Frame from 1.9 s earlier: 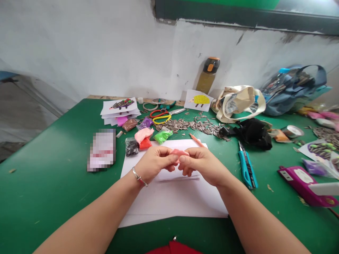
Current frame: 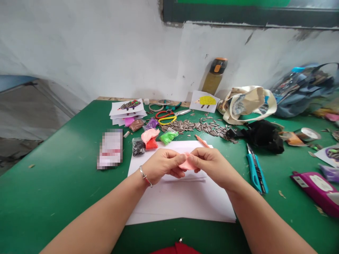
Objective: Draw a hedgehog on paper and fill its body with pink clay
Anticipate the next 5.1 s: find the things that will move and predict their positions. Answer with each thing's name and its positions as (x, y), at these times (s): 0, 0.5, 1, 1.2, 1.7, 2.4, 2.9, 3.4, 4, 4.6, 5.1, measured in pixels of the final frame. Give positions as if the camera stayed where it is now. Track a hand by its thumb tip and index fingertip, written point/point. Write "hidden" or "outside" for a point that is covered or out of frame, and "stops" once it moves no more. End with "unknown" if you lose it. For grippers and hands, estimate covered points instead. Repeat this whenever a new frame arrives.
flattened piece of pink clay: (187, 163) (187, 162) (186, 161) (185, 163) (186, 162) (187, 160) (188, 156) (187, 154) (190, 154) (187, 159) (187, 162)
left hand: (191, 156)/(185, 168) (190, 157)/(185, 167) (188, 155)/(186, 161) (190, 157)/(187, 164) (190, 154)/(185, 163) (193, 163)/(188, 167) (190, 155)/(186, 164) (191, 160)/(186, 164) (189, 156)/(186, 165) (188, 152)/(185, 162) (190, 155)/(185, 162)
right hand: (186, 155)/(194, 168) (189, 157)/(182, 151) (190, 156)/(182, 154) (189, 156)/(181, 160) (189, 155)/(189, 164) (188, 154)/(187, 156) (185, 160)/(191, 166) (187, 160)/(191, 166) (188, 158)/(194, 165) (184, 153)/(191, 162) (186, 154)/(187, 160)

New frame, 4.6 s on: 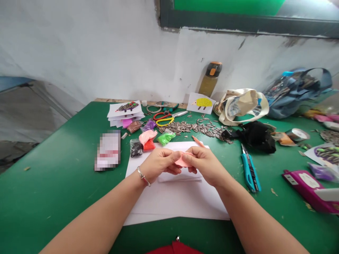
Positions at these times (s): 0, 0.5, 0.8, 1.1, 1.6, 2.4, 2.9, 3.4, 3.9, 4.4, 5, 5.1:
left hand: (184, 152)/(182, 163) (186, 156)/(181, 163) (185, 157)/(181, 162) (185, 159)/(182, 166) (184, 155)/(179, 164) (185, 155)/(178, 164) (187, 160)/(182, 162) (186, 162)/(183, 158) (185, 159)/(181, 158) stops
right hand: (181, 154)/(187, 163) (182, 155)/(183, 161) (182, 153)/(182, 159) (179, 156)/(180, 160) (185, 151)/(185, 159) (181, 154)/(185, 163) (183, 160)/(186, 162) (183, 160)/(184, 157) (182, 159)/(184, 158) (180, 160)/(183, 163) (184, 156)/(187, 161) (185, 155)/(188, 163)

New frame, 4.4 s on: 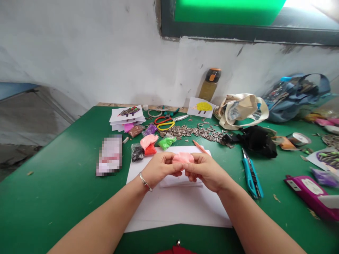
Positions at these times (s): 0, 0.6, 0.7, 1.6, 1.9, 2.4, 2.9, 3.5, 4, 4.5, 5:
flattened piece of pink clay: (183, 159) (184, 160) (184, 160) (183, 168) (185, 166) (185, 161) (184, 156) (183, 155) (183, 156) (185, 160) (188, 169)
left hand: (188, 165)/(183, 165) (186, 163)/(181, 167) (186, 164)/(181, 168) (188, 164)/(183, 174) (188, 166)/(183, 170) (187, 164)/(183, 164) (181, 158)/(178, 157) (179, 153)/(177, 160) (181, 154)/(177, 161) (184, 158)/(178, 167) (187, 165)/(185, 176)
right hand: (181, 165)/(184, 168) (185, 161)/(188, 166) (187, 160)/(189, 168) (185, 163)/(183, 163) (187, 160)/(187, 164) (190, 158)/(189, 161) (191, 155)/(188, 151) (191, 156)/(187, 154) (191, 157)/(188, 156) (190, 155)/(187, 155) (185, 161)/(186, 167)

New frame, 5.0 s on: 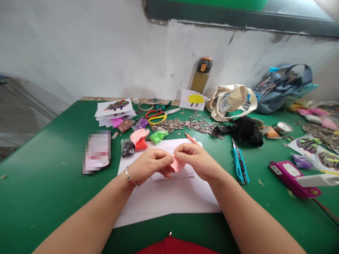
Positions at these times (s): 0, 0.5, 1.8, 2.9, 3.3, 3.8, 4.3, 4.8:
left hand: (176, 158)/(175, 169) (174, 156)/(170, 164) (175, 156)/(171, 162) (174, 157)/(170, 164) (163, 140)/(170, 156) (176, 157)/(172, 164) (177, 158)/(173, 165) (173, 150)/(173, 160)
right hand: (174, 154)/(176, 160) (179, 147)/(173, 150) (178, 150)/(179, 157) (176, 153)/(177, 158) (177, 151)/(180, 158) (173, 156)/(176, 161) (174, 156)/(177, 161) (174, 155)/(176, 158)

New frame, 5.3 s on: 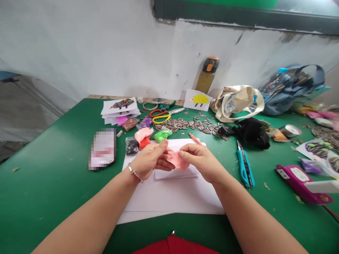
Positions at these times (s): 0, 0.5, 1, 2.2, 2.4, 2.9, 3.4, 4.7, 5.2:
flattened piece of pink clay: (178, 159) (178, 160) (180, 159) (180, 160) (179, 163) (179, 163) (179, 168) (176, 159) (176, 166)
left hand: (172, 140)/(174, 155) (178, 150)/(173, 156) (177, 154)/(176, 154) (180, 151)/(178, 150) (179, 156)/(175, 162) (180, 156)/(176, 158) (181, 158)/(175, 162) (179, 155)/(174, 160) (180, 156)/(177, 161)
right hand: (179, 152)/(182, 159) (179, 153)/(183, 160) (180, 151)/(182, 160) (179, 152)/(181, 160) (177, 155)/(180, 162) (177, 153)/(177, 156) (175, 158)/(181, 165) (184, 149)/(184, 159) (179, 156)/(184, 165)

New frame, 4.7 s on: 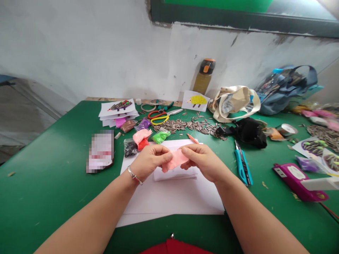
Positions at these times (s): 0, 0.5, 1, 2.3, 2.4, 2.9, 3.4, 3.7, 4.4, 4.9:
flattened piece of pink clay: (175, 160) (175, 167) (173, 168) (177, 153) (177, 152) (177, 158) (176, 159) (176, 158) (176, 155) (174, 156)
left hand: (178, 156)/(172, 162) (179, 157)/(175, 162) (179, 158)/(175, 163) (173, 158)/(172, 144) (171, 156)/(171, 144) (169, 157)/(172, 148) (170, 155)/(172, 157) (170, 159)/(168, 160) (171, 146)/(171, 143) (172, 157)/(171, 144)
right hand: (182, 150)/(183, 160) (177, 157)/(182, 166) (175, 157)/(178, 166) (184, 151)/(182, 144) (185, 149)/(182, 143) (187, 152)/(186, 160) (186, 154)/(189, 163) (184, 153)/(186, 163) (180, 151)/(177, 159) (182, 150)/(184, 160)

